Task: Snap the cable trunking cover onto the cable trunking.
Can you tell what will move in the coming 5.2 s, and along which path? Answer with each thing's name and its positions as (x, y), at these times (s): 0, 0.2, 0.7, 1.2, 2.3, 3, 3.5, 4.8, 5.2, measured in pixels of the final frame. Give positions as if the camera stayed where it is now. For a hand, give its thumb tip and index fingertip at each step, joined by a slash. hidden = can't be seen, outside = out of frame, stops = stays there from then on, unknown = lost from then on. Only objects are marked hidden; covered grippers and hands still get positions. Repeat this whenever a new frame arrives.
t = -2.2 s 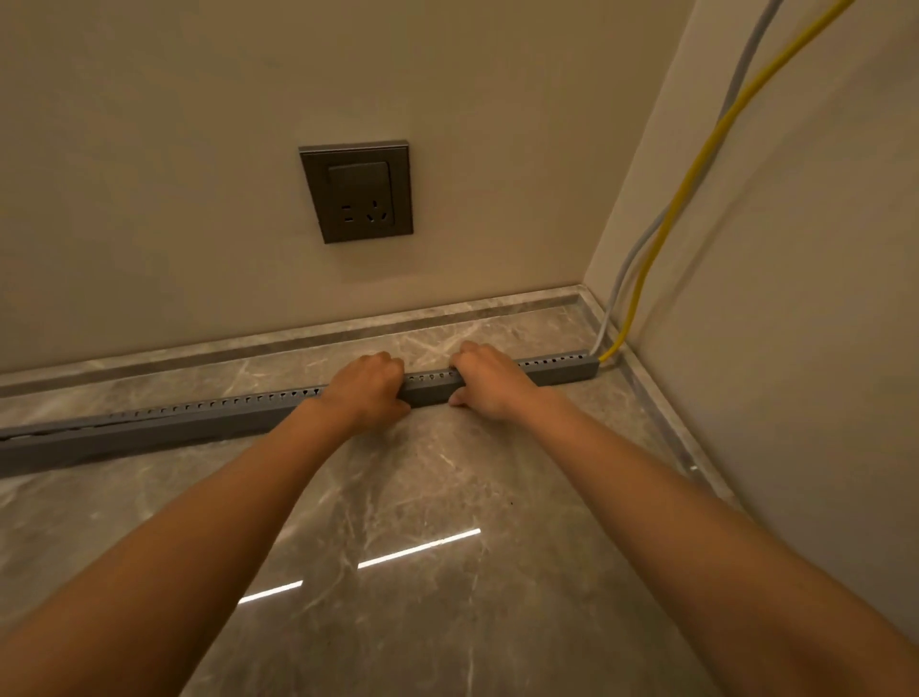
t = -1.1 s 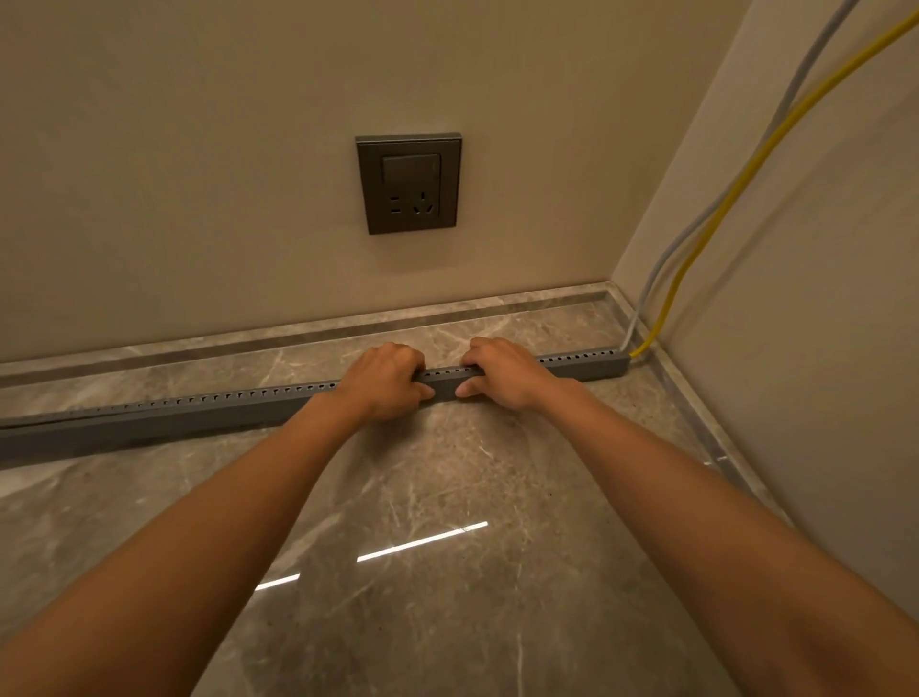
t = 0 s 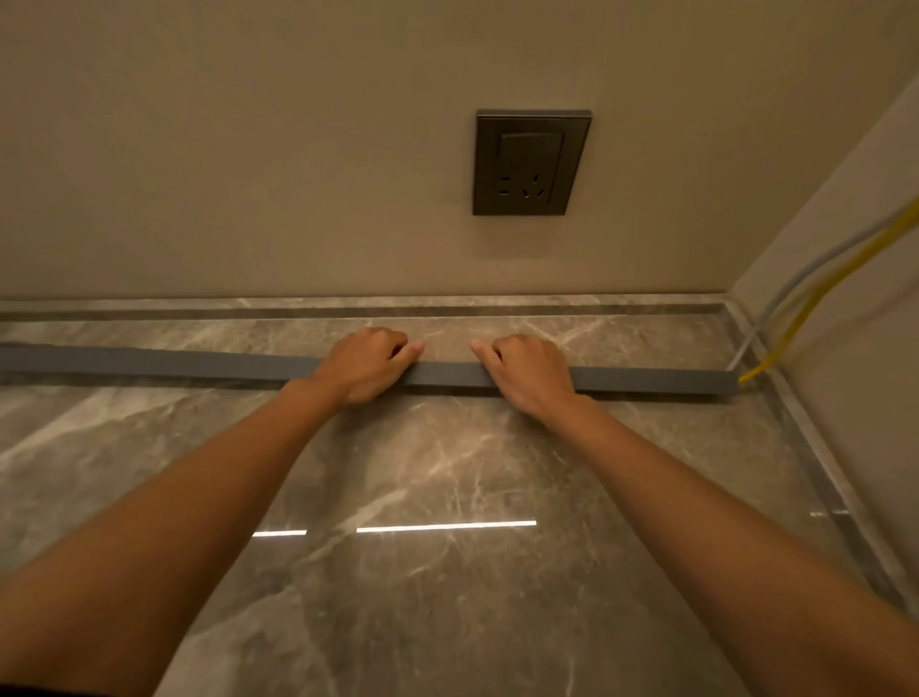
gray slotted cable trunking with cover: (237, 368) (223, 371) (192, 374) (188, 371) (232, 365) (203, 366) (203, 364) (170, 365) (139, 363)
left hand: (422, 342)/(399, 371) (380, 378)/(367, 377) (344, 385)/(338, 360) (290, 379)/(290, 355) (206, 381)/(204, 360) (191, 373)/(196, 355) (109, 367)/(113, 353) (23, 366)/(27, 347) outside
right hand: (472, 340)/(492, 368) (432, 378)/(458, 381) (357, 391)/(365, 370) (344, 381)/(358, 358) (250, 374)/(266, 354) (231, 375)/(252, 363) (140, 377)/(163, 359) (48, 371)/(69, 357) outside

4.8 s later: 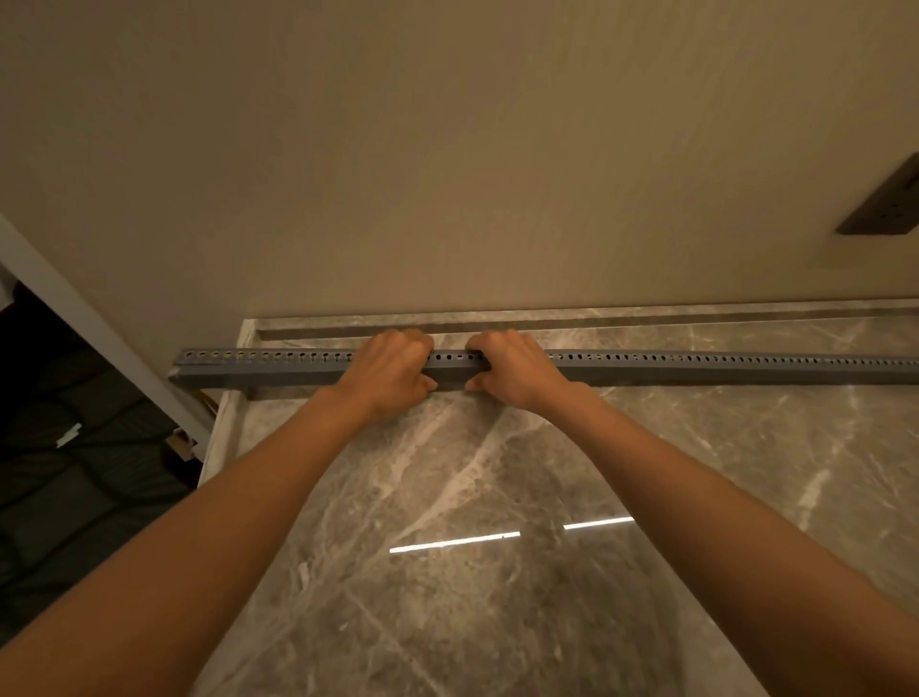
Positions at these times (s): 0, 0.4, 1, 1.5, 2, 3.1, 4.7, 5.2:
gray slotted cable trunking with cover: (632, 368) (633, 366) (657, 368) (653, 369) (626, 369) (611, 371) (572, 347) (576, 331)
left hand: (435, 376)/(424, 358) (363, 380)/(352, 354) (362, 379)/(354, 362) (281, 377)/(285, 351) (289, 371)/(293, 344) (233, 370)/(228, 350) (523, 352)/(506, 332) unknown
right hand: (463, 380)/(471, 366) (388, 380)/(398, 362) (385, 380)/(391, 362) (326, 376)/(338, 360) (313, 375)/(323, 363) (281, 373)/(292, 355) (661, 356)/(641, 326) (653, 333)/(636, 316)

